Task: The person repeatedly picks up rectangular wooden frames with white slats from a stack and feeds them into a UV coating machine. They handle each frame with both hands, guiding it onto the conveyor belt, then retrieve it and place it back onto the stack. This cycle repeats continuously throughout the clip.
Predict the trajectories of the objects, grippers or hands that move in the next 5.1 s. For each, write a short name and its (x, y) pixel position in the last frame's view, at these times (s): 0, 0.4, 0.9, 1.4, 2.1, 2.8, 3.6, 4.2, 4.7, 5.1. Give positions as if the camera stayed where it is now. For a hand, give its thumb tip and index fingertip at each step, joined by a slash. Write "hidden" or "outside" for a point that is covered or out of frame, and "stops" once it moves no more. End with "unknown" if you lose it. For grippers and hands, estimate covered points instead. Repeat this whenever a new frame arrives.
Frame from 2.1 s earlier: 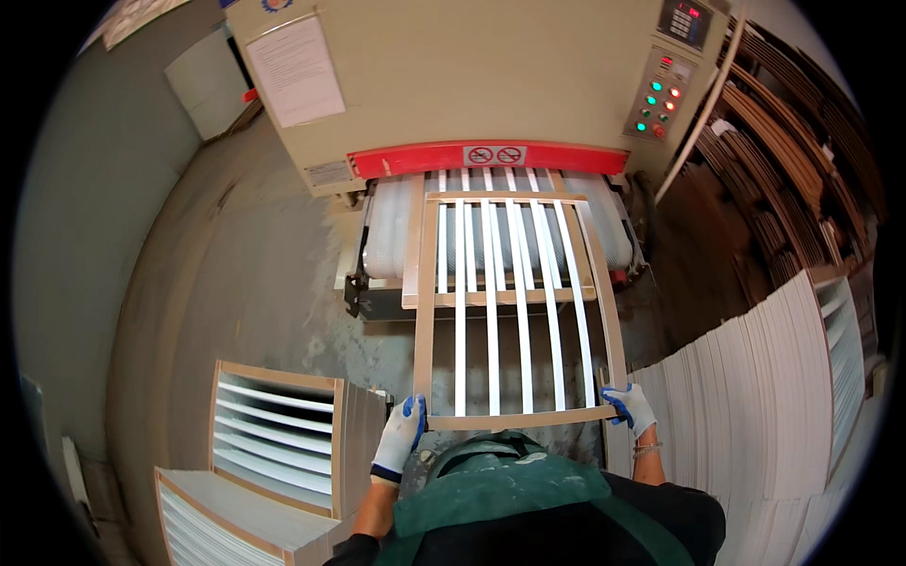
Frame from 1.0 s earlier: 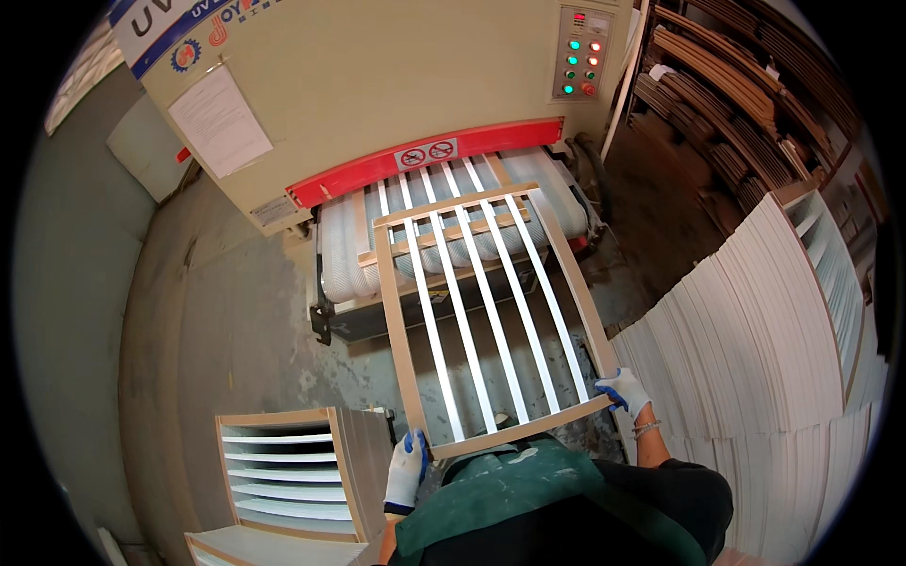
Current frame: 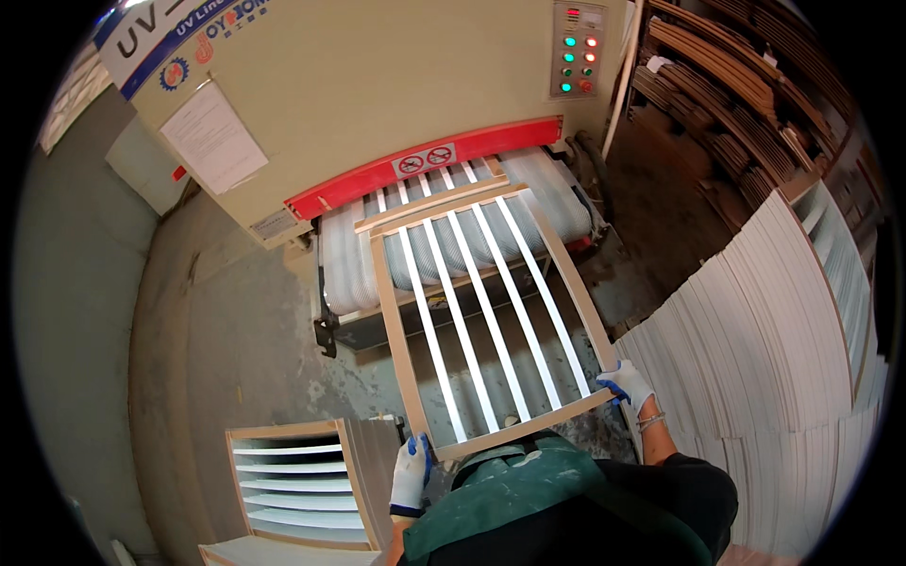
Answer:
wooden frame with white slats: (484, 314) (476, 294) (461, 267) (438, 239) (438, 239) (438, 239) (438, 239) (438, 239) (438, 239) hidden
wooden frame with white slats: (297, 485) (297, 485) (297, 485) (297, 485) (284, 499) (298, 472) (460, 414) (480, 372) (468, 340) (463, 315)
wooden frame with white slats: hidden hidden hidden hidden hidden (251, 499) (422, 522) (479, 457) (460, 415) (453, 382)
left hand: (423, 437)/(424, 446) (416, 412)/(422, 427) (403, 384)/(417, 387) (410, 470)/(420, 465) (402, 552)/(399, 547) (401, 547)/(412, 544) (385, 494)/(394, 497) (390, 464)/(401, 469) (387, 436)/(387, 432) (380, 410)/(385, 412)
right hand: (597, 378)/(610, 371) (593, 348)/(600, 352) (581, 321)/(592, 321) (613, 286)/(590, 295) (346, 434)/(341, 417) (400, 425)/(397, 403) (594, 435)/(597, 430) (590, 408)/(595, 403) (583, 372)/(587, 371) (588, 346)/(582, 344)

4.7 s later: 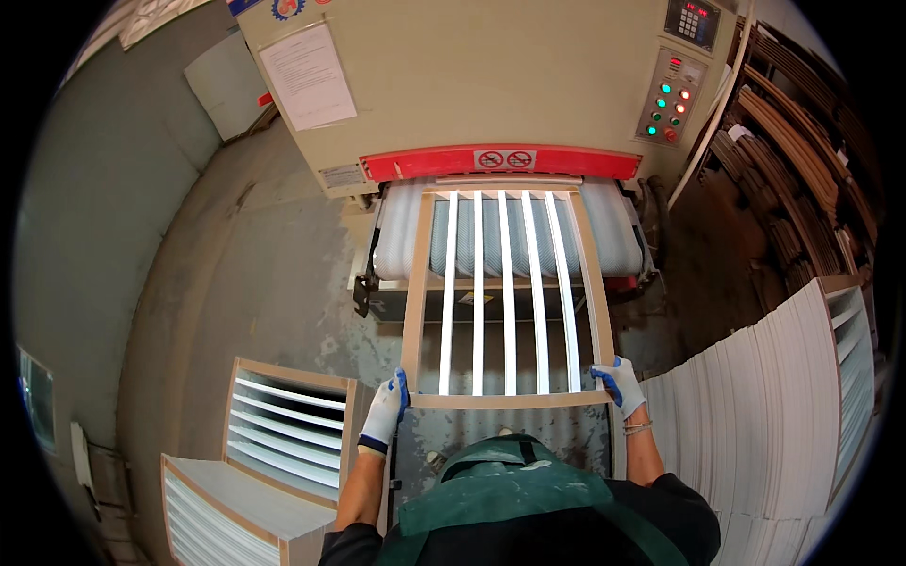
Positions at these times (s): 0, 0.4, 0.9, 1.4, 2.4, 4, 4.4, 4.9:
wooden frame with white slats: (508, 293) (510, 268) (503, 267) (512, 294) (540, 315) (546, 283) (539, 261) (509, 259)
wooden frame with white slats: (508, 297) (510, 268) (500, 237) (500, 237) (500, 237) (500, 237) (500, 237) hidden
left hand: (400, 380)/(399, 379) (403, 352)/(405, 359) (404, 341)/(418, 353) (409, 391)/(419, 399) (419, 421)/(418, 422) (424, 384)/(429, 394) (415, 376)/(423, 379) (397, 424)/(406, 425)
right hand: (594, 367)/(598, 367) (604, 341)/(599, 340) (595, 344)/(597, 348) (607, 385)/(606, 386) (615, 409)/(614, 409) (626, 366)/(616, 374) (621, 342)/(611, 351) (639, 315)/(624, 316)

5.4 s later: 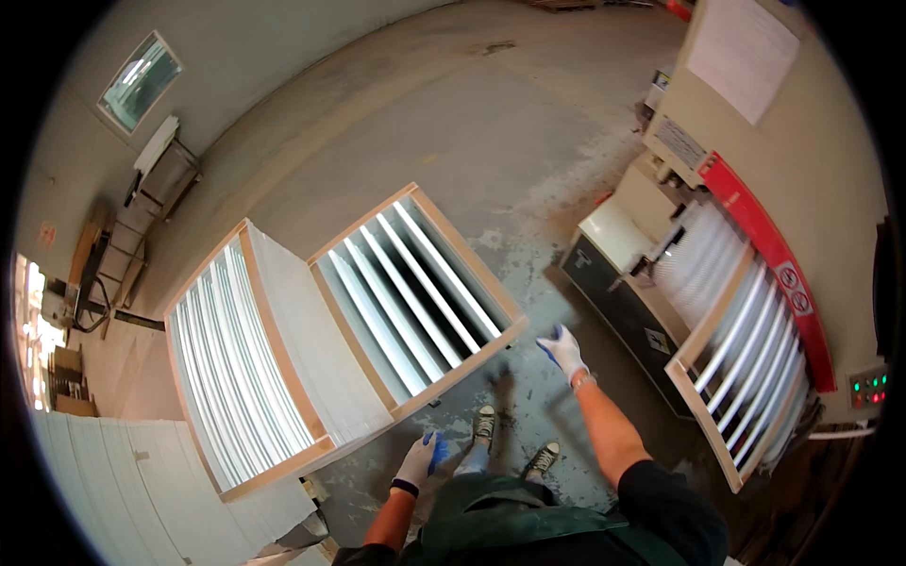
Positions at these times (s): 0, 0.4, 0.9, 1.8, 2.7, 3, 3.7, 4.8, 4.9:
wooden frame with white slats: (413, 297) (406, 294) (434, 316) (629, 367) (676, 377) (689, 365) (700, 341) (684, 404) (682, 404)
wooden frame with white slats: hidden hidden (398, 318) (675, 476) (751, 444) (768, 424) (806, 368) stops
left hand: (433, 451)/(438, 432) (407, 438)/(406, 418) (418, 429)/(422, 426) (441, 408)/(448, 406) (513, 384)/(503, 388) (540, 377)/(530, 366) (559, 338)/(548, 344) (500, 432)/(518, 415) (498, 435)/(516, 417)
right hand: (539, 339)/(554, 325) (507, 312)/(516, 300) (550, 347)/(554, 338) (645, 480)/(652, 472) (667, 484)/(663, 485) (672, 482)/(662, 488) (697, 460)/(689, 460) (655, 519)/(650, 524) (652, 520)/(649, 525)

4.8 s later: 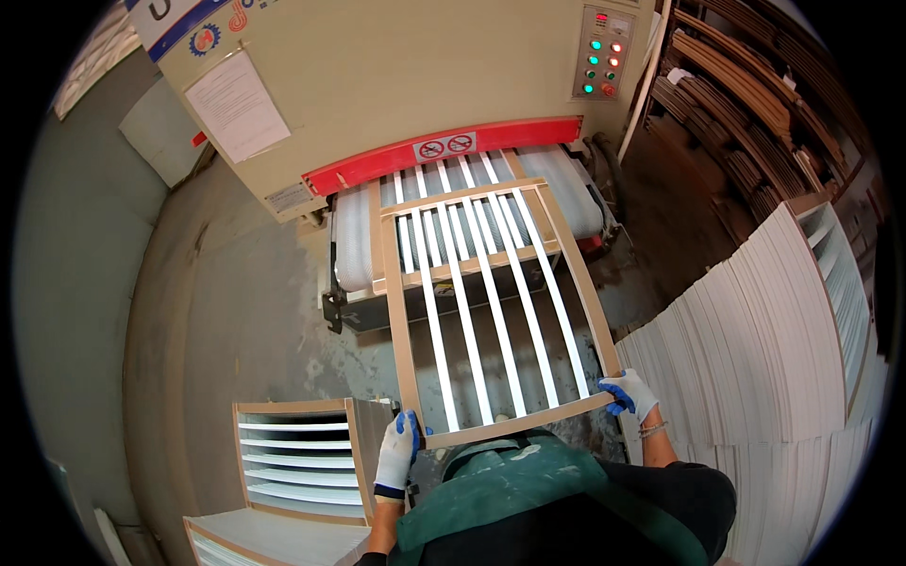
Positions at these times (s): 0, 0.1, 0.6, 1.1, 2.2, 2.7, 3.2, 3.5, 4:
wooden frame with white slats: (494, 304) (495, 304) (498, 308) (499, 307) (494, 274) (476, 253) (454, 225) stops
left hand: (413, 433)/(409, 413) (415, 435)/(412, 415) (416, 422)/(423, 434) (417, 421)/(425, 435) (410, 403)/(409, 383) (410, 370)/(402, 358) (382, 374)/(398, 361) (398, 491)/(390, 485) (396, 527)/(400, 527)
right hand: (601, 379)/(609, 383) (601, 381)/(610, 384) (603, 389)/(615, 389) (603, 389)/(615, 388) (593, 348)/(598, 355) (596, 315)/(595, 324) (554, 328)/(550, 342) (368, 400)/(364, 376) (357, 411)/(352, 397)

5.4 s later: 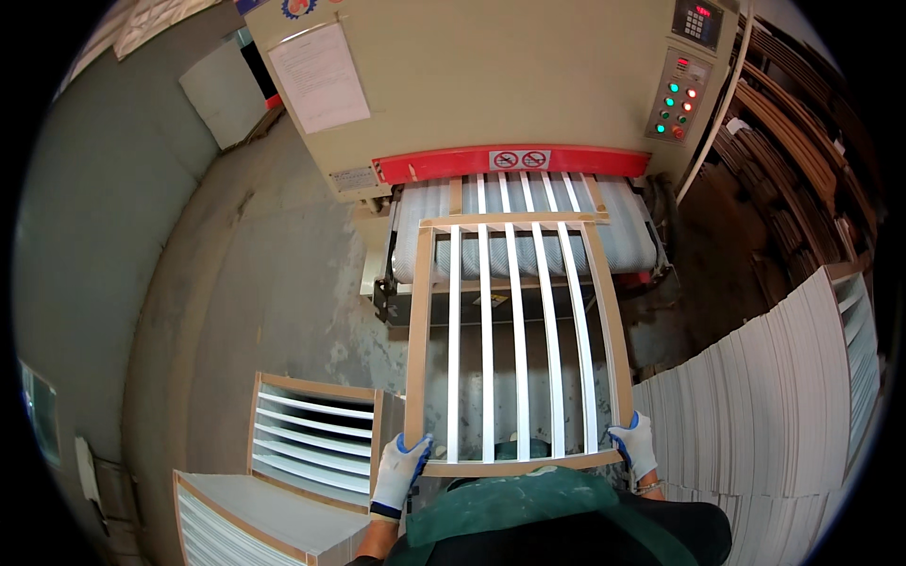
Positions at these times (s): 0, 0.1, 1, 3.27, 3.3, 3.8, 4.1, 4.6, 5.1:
wooden frame with white slats: (518, 340) (523, 340) (526, 289) (540, 309) (540, 310) (544, 313) (543, 314) (543, 315) (543, 287)
wooden frame with white slats: (518, 344) (534, 349) (534, 284) (554, 183) stops
left hand: (429, 440)/(424, 442) (433, 439)/(428, 442) (433, 396)/(433, 411) (454, 414)/(451, 419) (455, 415)/(452, 420) (464, 420)/(456, 423) (463, 420)/(458, 428) (463, 417)/(457, 423) (463, 380)/(456, 388)
right hand: (610, 430)/(617, 420) (612, 429)/(619, 422) (613, 372)/(618, 370) (625, 396)/(631, 394) (625, 397)/(630, 396) (628, 403)/(631, 402) (625, 404)/(632, 400) (627, 398)/(635, 396) (626, 370)/(642, 337)

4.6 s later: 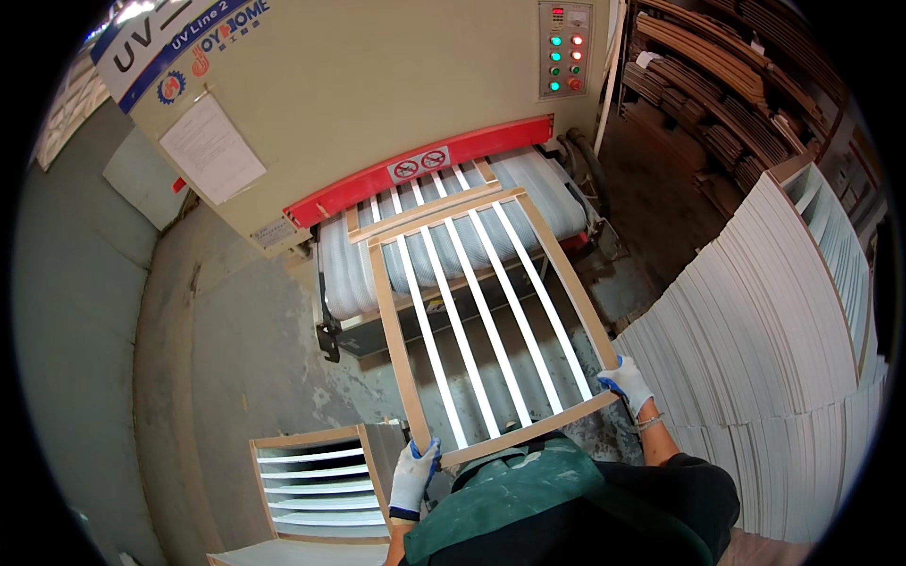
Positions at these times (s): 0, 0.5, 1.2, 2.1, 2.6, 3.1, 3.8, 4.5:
wooden frame with white slats: (486, 320) (476, 291) (456, 260) (431, 225) stops
pair of wooden frames with white slats: (320, 485) (320, 485) (320, 485) (320, 485) (317, 488) (313, 487) (390, 391) (456, 353)
left hand: (436, 442)/(434, 448) (423, 410)/(420, 417) (408, 421)/(414, 418) (428, 533)/(423, 527) (417, 529)/(426, 525) (402, 546)/(400, 543) (375, 504)/(376, 505) (396, 458)/(398, 464)
right hand: (600, 372)/(609, 367) (590, 347)/(598, 309) (579, 301)/(578, 267) (374, 429)/(366, 404) (371, 428)/(366, 413) (369, 434)/(366, 421) (544, 424)/(550, 403) (579, 392)/(584, 389)

